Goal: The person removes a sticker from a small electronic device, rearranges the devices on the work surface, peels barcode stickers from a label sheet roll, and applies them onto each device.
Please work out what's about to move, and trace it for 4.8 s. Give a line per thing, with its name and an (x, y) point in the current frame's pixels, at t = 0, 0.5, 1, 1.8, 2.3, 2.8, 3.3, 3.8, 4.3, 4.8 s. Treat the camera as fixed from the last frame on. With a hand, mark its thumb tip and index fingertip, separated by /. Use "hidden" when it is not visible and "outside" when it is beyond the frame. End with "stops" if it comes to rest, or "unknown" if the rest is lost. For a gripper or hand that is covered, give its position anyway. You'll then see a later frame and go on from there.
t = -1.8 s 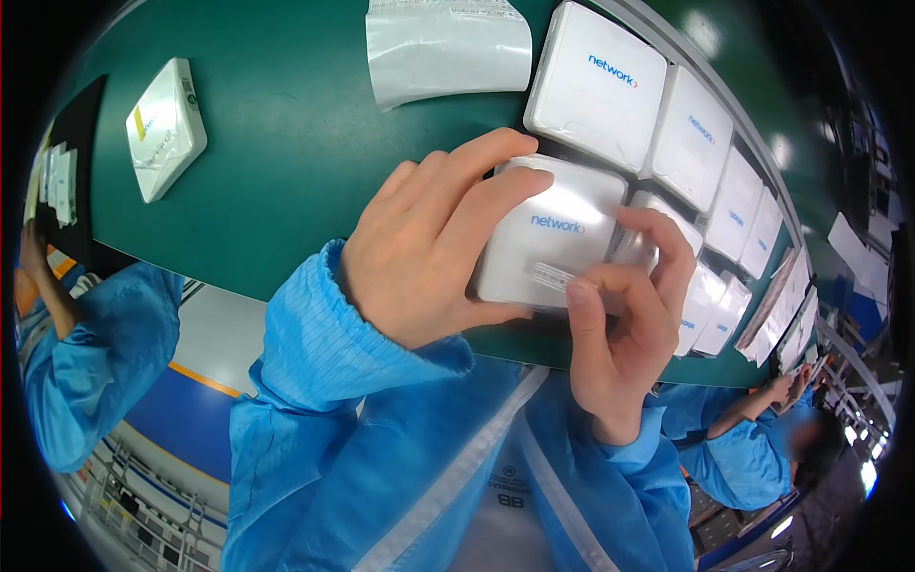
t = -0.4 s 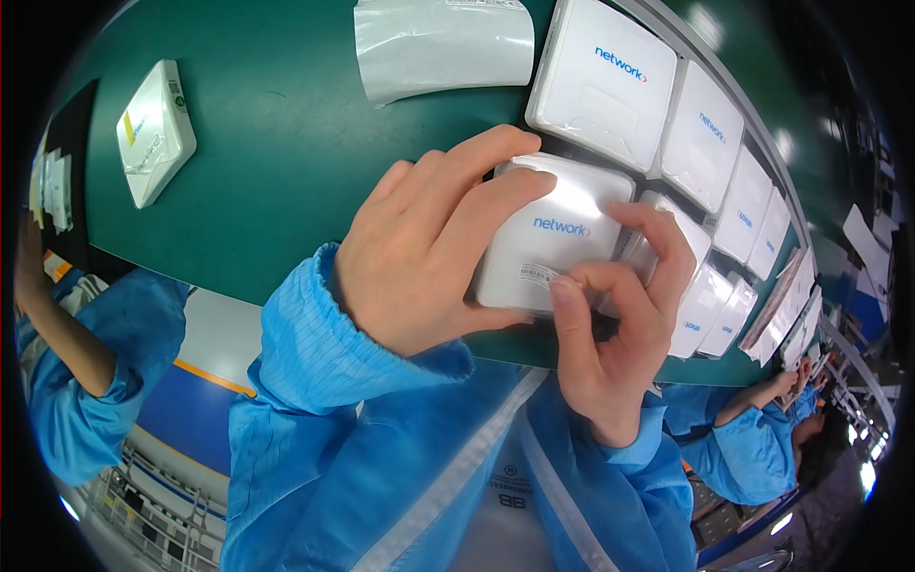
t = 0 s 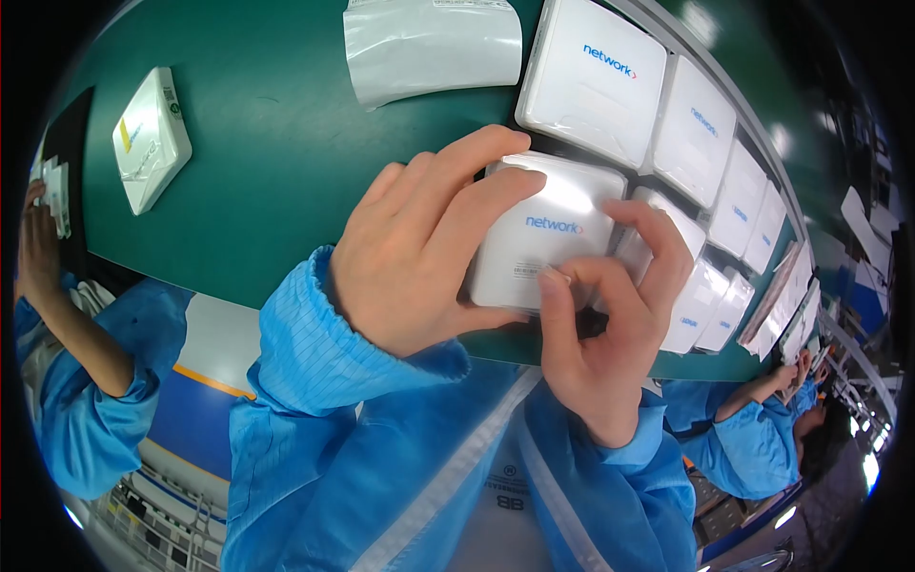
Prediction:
white square network device: (546, 233) (549, 238) (549, 238) (577, 249) stops
long barcode label sheet: (433, 31) (433, 31) (433, 31) (433, 31) outside (613, 107) (563, 165) (739, 157) (662, 127) (201, 19)
small barcode sticker: hidden hidden hidden hidden hidden hidden (624, 411) (614, 432) (641, 413) (712, 281)
left hand: (499, 291)/(532, 178) (496, 284)/(531, 179) (499, 292)/(528, 177) (513, 298)/(521, 157) (447, 37)/outside (526, 438)/(544, 322) (578, 430)/(606, 388) (568, 429)/(573, 408) (571, 395)/(562, 379) (425, 225)/(341, 136)
right hand: (547, 282)/(566, 282) (552, 279)/(590, 294) (566, 274)/(601, 280) (609, 274)/(631, 251) (626, 287)/(659, 246) (632, 386)/(610, 326) (656, 422)/(623, 384) (624, 433)/(633, 425) (640, 413)/(643, 410) (715, 293)/(710, 296)

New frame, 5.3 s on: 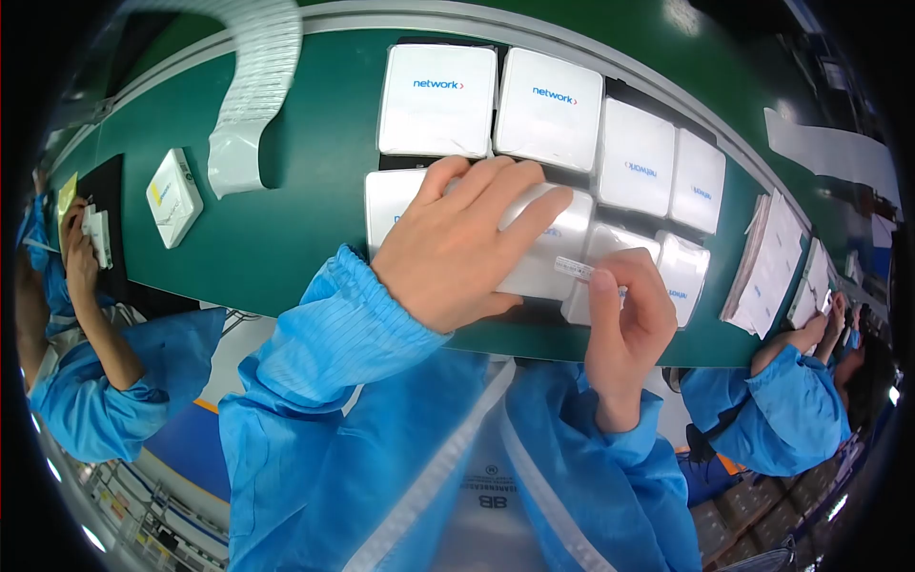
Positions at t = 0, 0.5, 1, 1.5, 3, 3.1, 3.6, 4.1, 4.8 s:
white square network device: (545, 243) (545, 243) (545, 243) (522, 230) stops
small barcode sticker: (575, 269) (556, 278) (554, 265) (526, 269) hidden hidden (525, 268) stops
left hand: (505, 295)/(570, 201) (517, 283)/(516, 269) (487, 294)/(512, 213) (487, 297)/(510, 213) (495, 295)/(512, 214) (495, 294)/(512, 215) (494, 292)/(510, 214) (485, 294)/(507, 212) (476, 307)/(501, 242)
right hand: (593, 269)/(591, 273) (551, 280)/(559, 264) (565, 272)/(575, 275) (539, 274)/(548, 273) unknown

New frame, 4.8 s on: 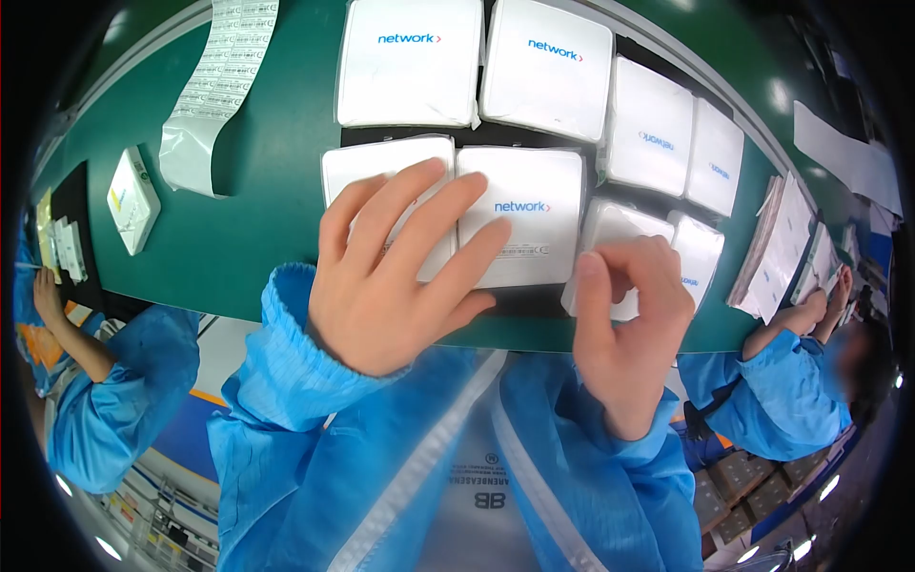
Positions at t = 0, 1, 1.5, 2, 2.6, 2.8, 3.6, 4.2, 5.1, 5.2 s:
white square network device: (520, 216) (515, 217) (542, 235) stops
white square network device: (620, 243) (620, 243) (620, 243) (620, 243) (620, 243) (620, 243) (620, 243) (620, 243) (613, 270) (610, 268)
long barcode label sheet: (220, 71) (220, 71) (254, 38) (297, 239) (453, 186) (505, 138) (445, 126) (430, 104) (251, 12) (251, 12)
small barcode sticker: hidden hidden hidden hidden hidden hidden (512, 346) (484, 356) (638, 252) (639, 252)
left hand: (467, 301)/(496, 228) (527, 311)/(536, 251) (292, 58)/(222, 14) (186, 305)/(179, 235) (373, 356)/(195, 275) (465, 402)/(445, 345) (443, 373)/(427, 320) (457, 375)/(433, 361) (568, 318)/(651, 226) (566, 320)/(638, 226)
right hand: (581, 261)/(588, 269) (565, 285)/(579, 226) (569, 280)/(584, 230) (511, 443)/(556, 329) (506, 359)/(467, 314) (511, 336)/(481, 271) (521, 339)/(563, 204) (477, 394)/(474, 372) (660, 267)/(669, 270) (658, 265)/(667, 267)

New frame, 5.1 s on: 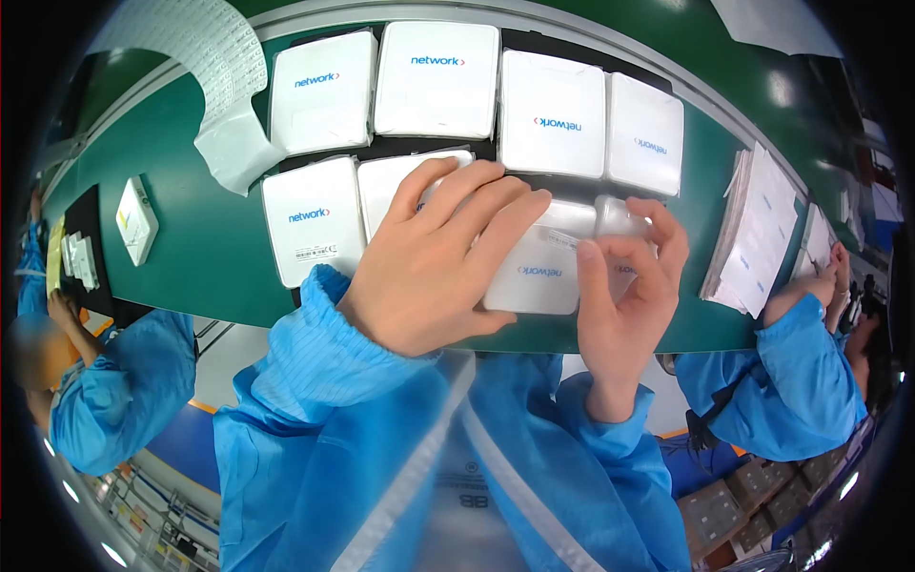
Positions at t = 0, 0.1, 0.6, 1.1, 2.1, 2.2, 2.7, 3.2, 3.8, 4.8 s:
white square network device: (313, 222) (313, 222) (313, 222) (313, 222) (325, 214) (340, 210) (149, 214) (166, 115) (175, 138) (166, 160)
white square network device: (396, 190) (396, 190) (396, 190) (396, 190) (396, 190) (396, 190) (396, 190) (396, 190) (396, 190) (428, 213)
white square network device: (539, 259) (535, 255) (548, 275) (555, 339) (562, 235) stops
small barcode sticker: (563, 237) (563, 237) (638, 239) (655, 218) (698, 227) (694, 222) (699, 222) (711, 225) (710, 221) (707, 217)
left hand: (493, 310)/(548, 199) (491, 312)/(533, 202) (533, 303)/(570, 255) (501, 341)/(549, 289) (419, 279)/(365, 156) (379, 274)/(329, 157) (170, 263)/(101, 177) (171, 163)/(152, 57) (179, 186)/(150, 80) (398, 281)/(406, 157)
right hand: (583, 248)/(595, 251) (579, 246)/(590, 247) (632, 245)/(636, 246) (635, 281)/(670, 230) (639, 297)/(706, 233) (637, 295)/(706, 228) (639, 301)/(703, 225) (659, 289)/(715, 226) (666, 285)/(718, 226) (671, 276)/(711, 221)

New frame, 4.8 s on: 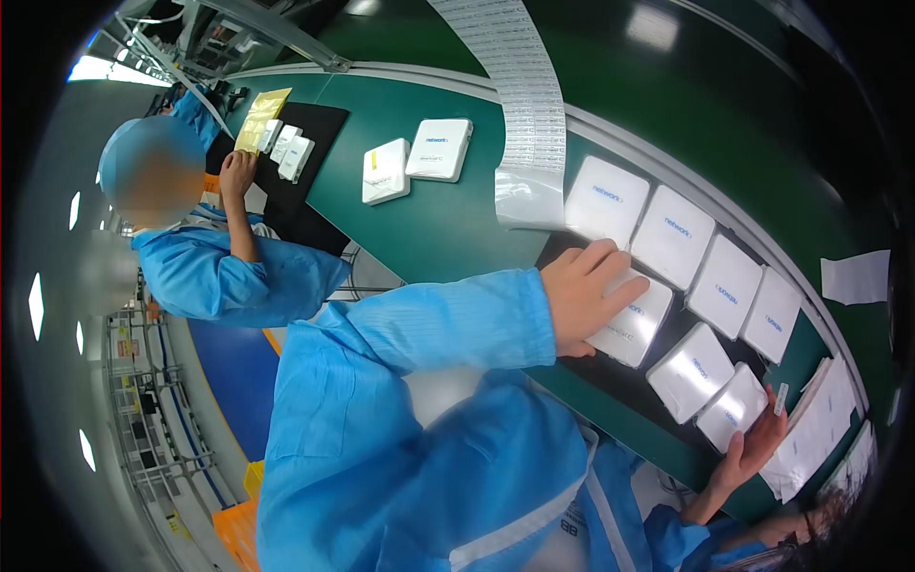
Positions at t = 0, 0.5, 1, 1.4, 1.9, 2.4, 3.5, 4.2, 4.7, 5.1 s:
white square network device: (629, 316) (357, 119) (366, 120) (372, 121) stops
white square network device: (691, 372) (691, 372) (691, 372) (701, 385) (611, 307) (608, 305) hidden hidden (586, 299) (586, 299)
small barcode sticker: (781, 398) (778, 388) (755, 408) (741, 402) (630, 345) (601, 328) (581, 318) stops
left hand: (579, 349)/(638, 276) (347, 148)/(351, 91) (378, 131)/(410, 81) (663, 398)/(738, 365) (590, 333)/(632, 265) (591, 330)/(613, 256) unknown
right hand: (740, 431)/(782, 401) (745, 419)/(778, 399) (750, 416)/(756, 414) (746, 406)/(743, 411) (637, 350)/(642, 352) (602, 334)/(613, 333) (582, 320)/(591, 320) (585, 324)/(594, 323) (579, 321)/(588, 322) (577, 323)/(589, 323)

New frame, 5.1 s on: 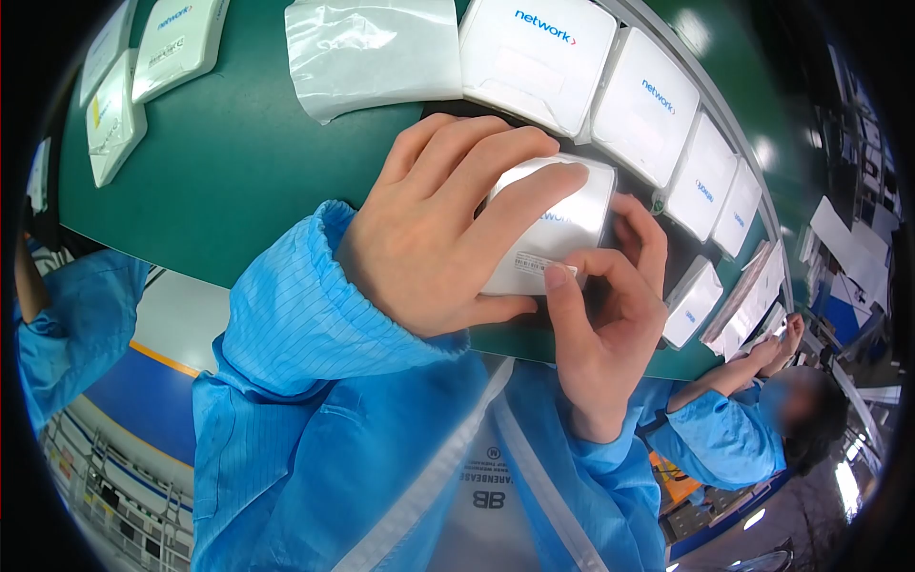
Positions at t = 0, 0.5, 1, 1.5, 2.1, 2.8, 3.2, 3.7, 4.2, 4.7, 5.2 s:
white square network device: (548, 226) (545, 228) (547, 228) (549, 229) (552, 230) (560, 232) (559, 232) (557, 230) (396, 222) (211, 181) (223, 181)
long barcode label sheet: (373, 39) (373, 39) (373, 39) (373, 39) (373, 39) (373, 39) (373, 39) (373, 39) (373, 39) (373, 39) outside
small barcode sticker: (540, 265) (537, 265) (534, 264) (542, 267) (550, 267) (554, 268) (554, 268) (564, 275) (399, 301) (203, 228) hidden
right hand: (545, 273)/(563, 269) (540, 274)/(558, 270) (542, 273)/(557, 270) (547, 270)/(567, 272) (558, 275)/(588, 285) (574, 273)/(593, 279) (590, 275)/(610, 295) (592, 273)/(614, 299) (616, 278)/(634, 299) (609, 283)/(630, 305) (626, 307)/(653, 285)

